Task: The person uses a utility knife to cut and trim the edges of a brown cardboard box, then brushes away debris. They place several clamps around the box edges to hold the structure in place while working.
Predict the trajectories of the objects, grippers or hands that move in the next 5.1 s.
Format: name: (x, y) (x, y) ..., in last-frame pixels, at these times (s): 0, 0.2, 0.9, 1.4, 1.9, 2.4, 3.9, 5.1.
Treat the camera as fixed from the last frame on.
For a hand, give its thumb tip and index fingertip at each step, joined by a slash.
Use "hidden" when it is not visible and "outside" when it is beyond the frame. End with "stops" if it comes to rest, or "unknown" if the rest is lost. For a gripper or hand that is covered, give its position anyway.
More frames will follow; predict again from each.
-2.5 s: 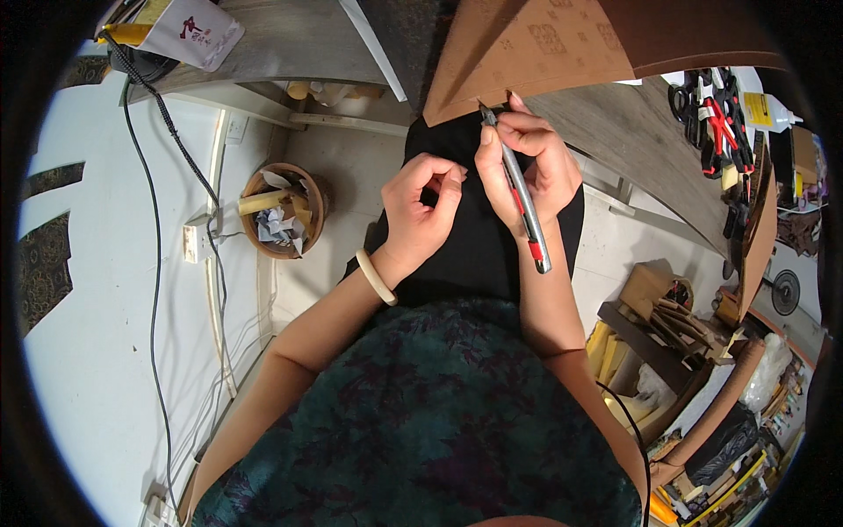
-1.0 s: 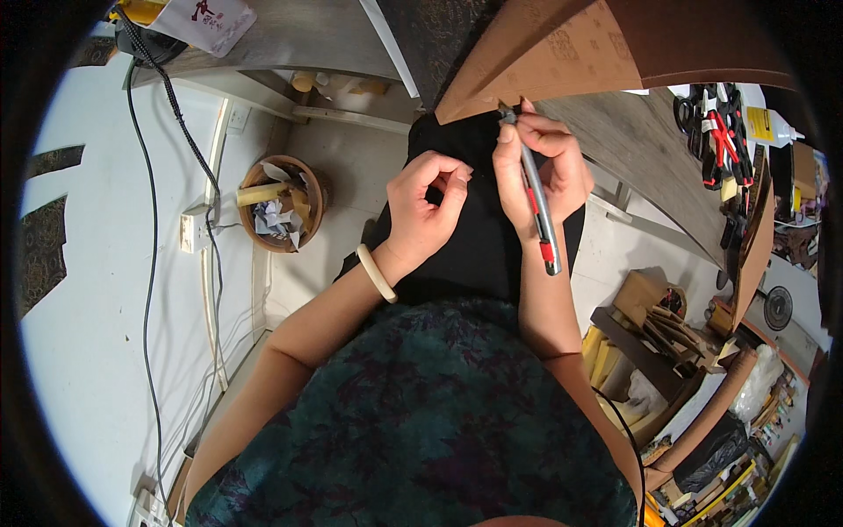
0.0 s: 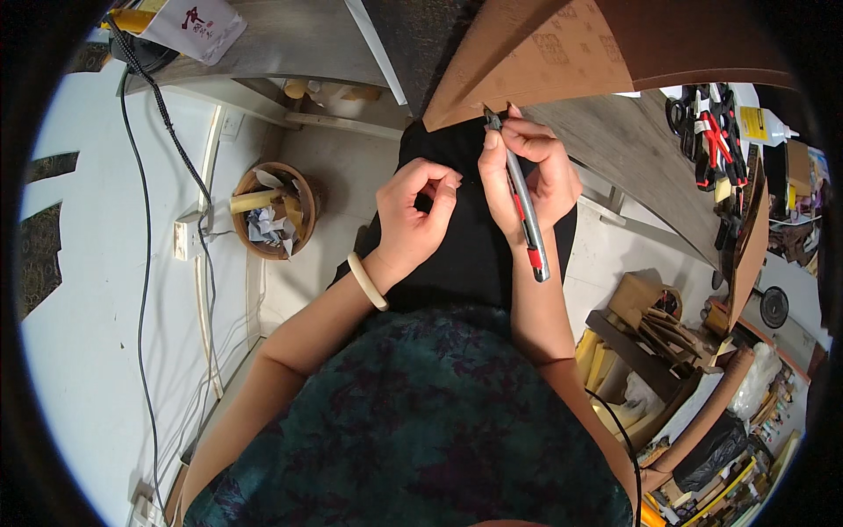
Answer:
grey and red utility knife: (520, 194) (512, 196) (526, 192) (517, 177) (543, 178) (621, 194) (522, 184) (520, 184)
right hand: (486, 131)/(505, 143) (473, 138)/(495, 149) (474, 148)/(503, 136) (465, 158)/(496, 148) (487, 170)/(518, 146) (570, 150)/(565, 124) (484, 124)/(512, 143) (480, 127)/(509, 145)

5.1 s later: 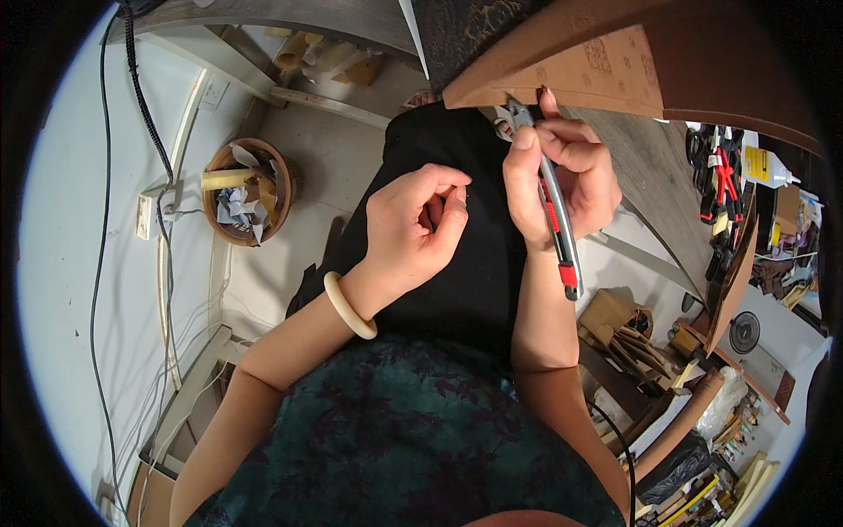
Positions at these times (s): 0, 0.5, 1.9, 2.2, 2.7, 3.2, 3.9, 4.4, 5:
grey and red utility knife: (549, 195) (552, 193) (545, 198) (547, 197) (550, 196) (551, 194) (535, 195) (542, 207) (685, 171)
left hand: (458, 195)/(463, 187) (459, 193)/(463, 184) (457, 198)/(461, 188) (456, 193)/(459, 184) (455, 193)/(459, 185) (455, 189)/(457, 180) (455, 190)/(456, 181) (453, 189)/(456, 182) (488, 286)/(506, 260)
right hand: (514, 123)/(542, 149) (518, 120)/(547, 146) (514, 127)/(542, 152) (515, 122)/(542, 151) (517, 124)/(544, 151) (521, 122)/(547, 148) (505, 126)/(538, 143) (524, 142)/(551, 149) (697, 180)/(716, 152)

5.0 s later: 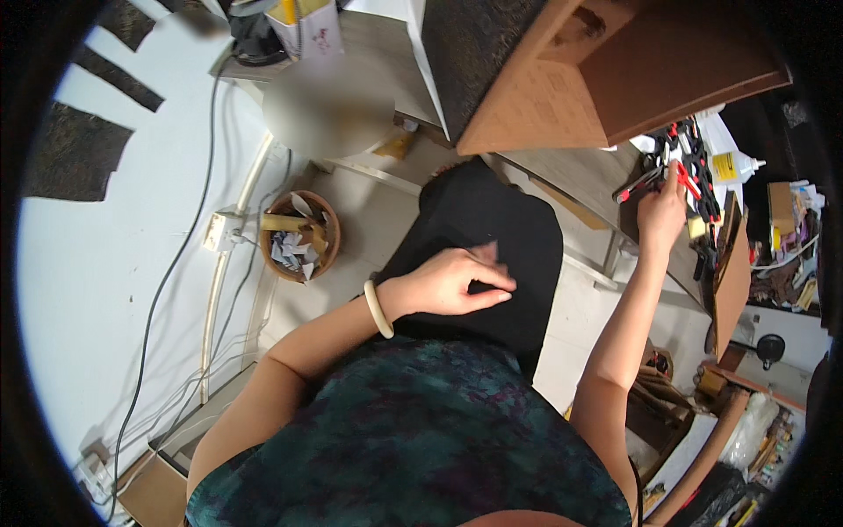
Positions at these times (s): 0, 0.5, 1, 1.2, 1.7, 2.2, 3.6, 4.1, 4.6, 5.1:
small corded iron with yellow handle: (292, 16) (292, 16) (308, 3) outside (453, 209) (592, 184) (555, 166) (572, 169) (554, 164) (558, 222)
left hand: (497, 282)/(508, 263) (368, 162)/(370, 160) outside outside (455, 358)/(470, 358) (461, 268)/(476, 257) (454, 265)/(462, 254) (453, 266)/(460, 256) (454, 269)/(463, 259) (436, 272)/(444, 264)
right hand: (657, 190)/(668, 163) (537, 171)/(538, 159) (437, 214)/(441, 197) (434, 211)/(438, 196) (423, 316)/(404, 268) (600, 189)/(614, 186) (565, 169)/(585, 173) (575, 170)/(592, 175) (564, 168)/(584, 175) (563, 232)/(581, 233)

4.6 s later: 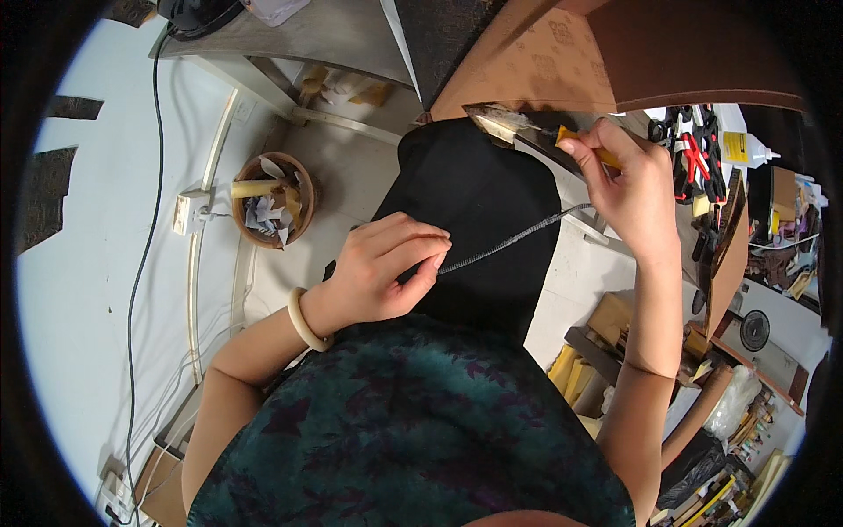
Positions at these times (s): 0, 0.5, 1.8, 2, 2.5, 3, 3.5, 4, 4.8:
brown box with dark patterned covering: (584, 40) (584, 40) outside outside (654, 3) (592, 14) (703, 98) (677, 51) (677, 51)
small corded iron with yellow handle: (556, 134) (557, 205) outside outside outside outside outside outside hidden
left hand: (433, 254)/(442, 246) (411, 262)/(420, 255) (455, 120)/(375, 28) (526, 24)/outside unknown
right hand: (569, 142)/(592, 152) (561, 219)/(582, 219) unknown

